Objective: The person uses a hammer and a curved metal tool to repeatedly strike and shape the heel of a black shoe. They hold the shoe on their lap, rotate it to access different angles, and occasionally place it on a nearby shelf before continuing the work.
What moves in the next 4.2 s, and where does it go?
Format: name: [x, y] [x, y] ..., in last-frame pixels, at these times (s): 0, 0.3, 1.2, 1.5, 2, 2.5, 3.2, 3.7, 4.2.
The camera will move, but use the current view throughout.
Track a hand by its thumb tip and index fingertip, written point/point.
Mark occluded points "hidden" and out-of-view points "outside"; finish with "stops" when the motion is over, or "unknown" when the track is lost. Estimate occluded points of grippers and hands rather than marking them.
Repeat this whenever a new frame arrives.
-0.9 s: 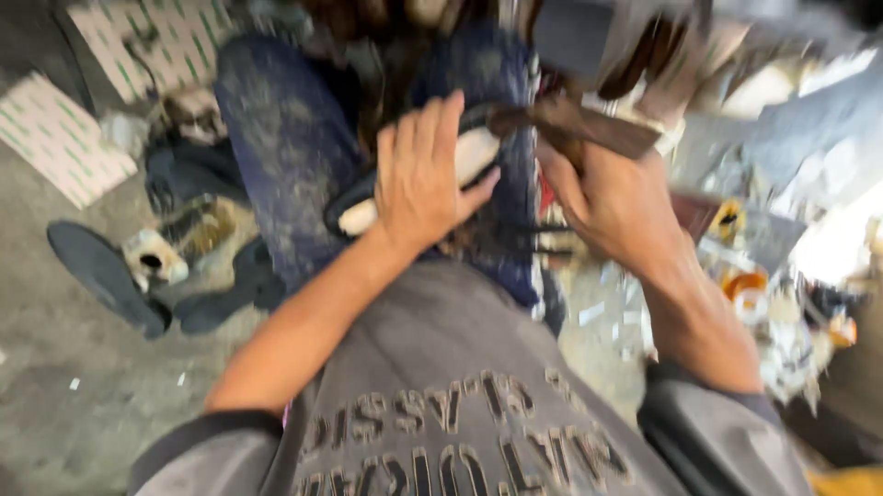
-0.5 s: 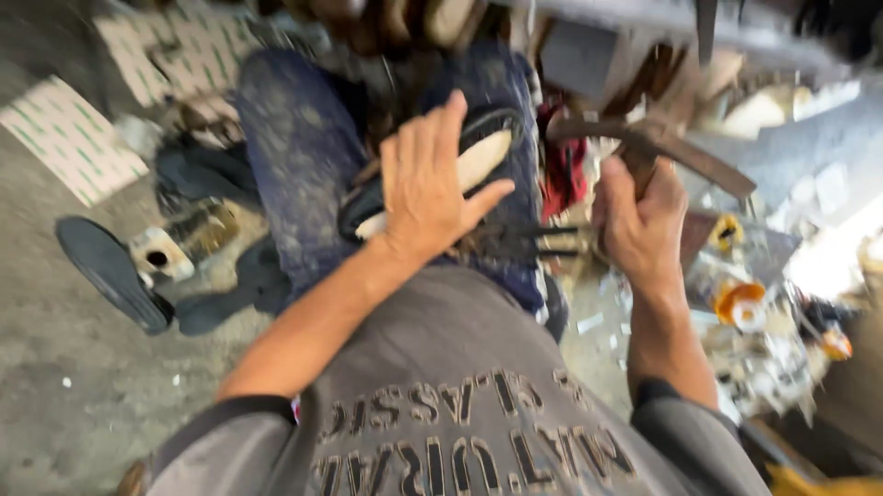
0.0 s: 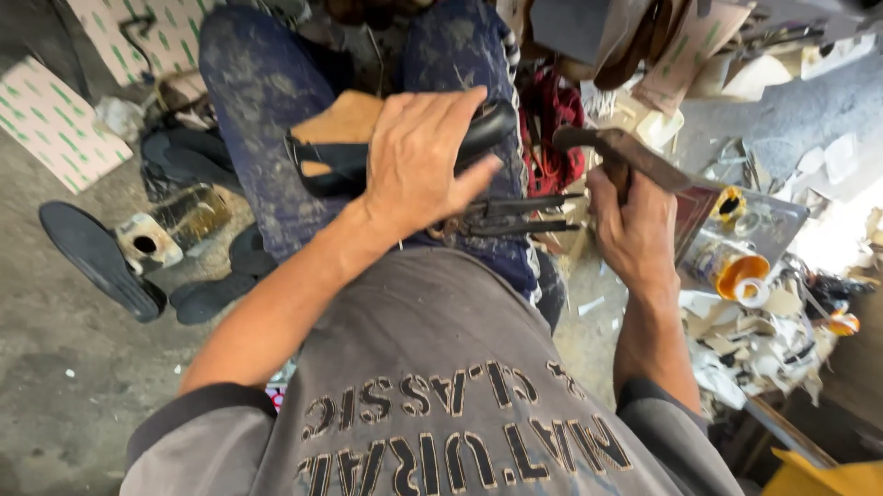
black shoe on a wooden last: [397, 141] [398, 134] [397, 132] [401, 129] [407, 123] [418, 116] [432, 135] [432, 133] [440, 124]
rusty cobbler's hammer: [621, 152] [635, 163] [557, 163] [667, 102] [617, 111] [637, 104] [675, 171] [609, 165] [621, 134]
left hand: [494, 155]/[483, 92] [513, 128]/[479, 100] [508, 133]/[475, 88] [513, 122]/[477, 100] [517, 125]/[485, 98] [521, 126]/[490, 95] [525, 156]/[502, 125] [513, 147]/[498, 118] [511, 144]/[495, 114]
right hand: [596, 171]/[605, 188] [586, 171]/[582, 146] [544, 160]/[551, 155] [627, 120]/[619, 155] [592, 118]/[589, 99] [615, 107]/[604, 157] [632, 192]/[643, 167] [583, 170]/[592, 153] [588, 159]/[590, 138]

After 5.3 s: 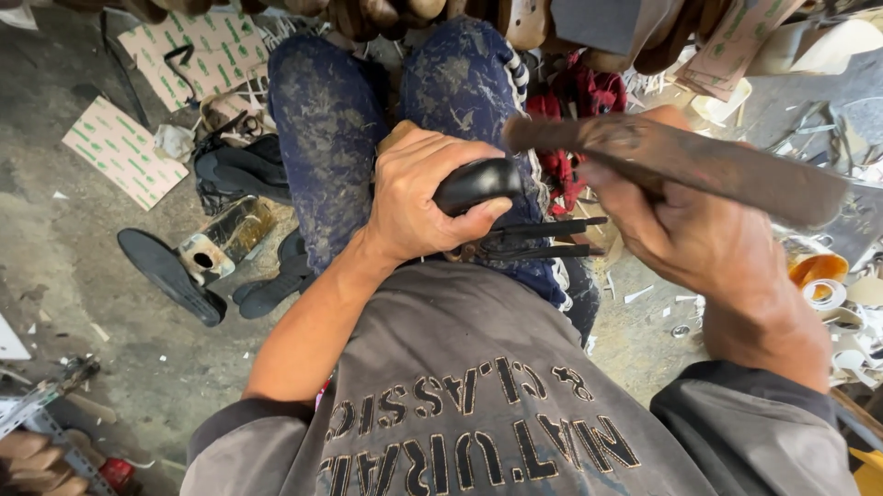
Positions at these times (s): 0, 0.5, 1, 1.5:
black shoe on a wooden last: [448, 174] [429, 184] [397, 230] [392, 217]
rusty cobbler's hammer: [637, 149] [637, 144] [589, 280] [576, 232]
left hand: [508, 195]/[492, 156] [479, 209]/[471, 165] [435, 258]/[431, 208] [419, 244]/[419, 196]
right hand: [593, 187]/[600, 152] [592, 173]/[602, 201] [549, 280]/[553, 254] [518, 245]/[520, 207]

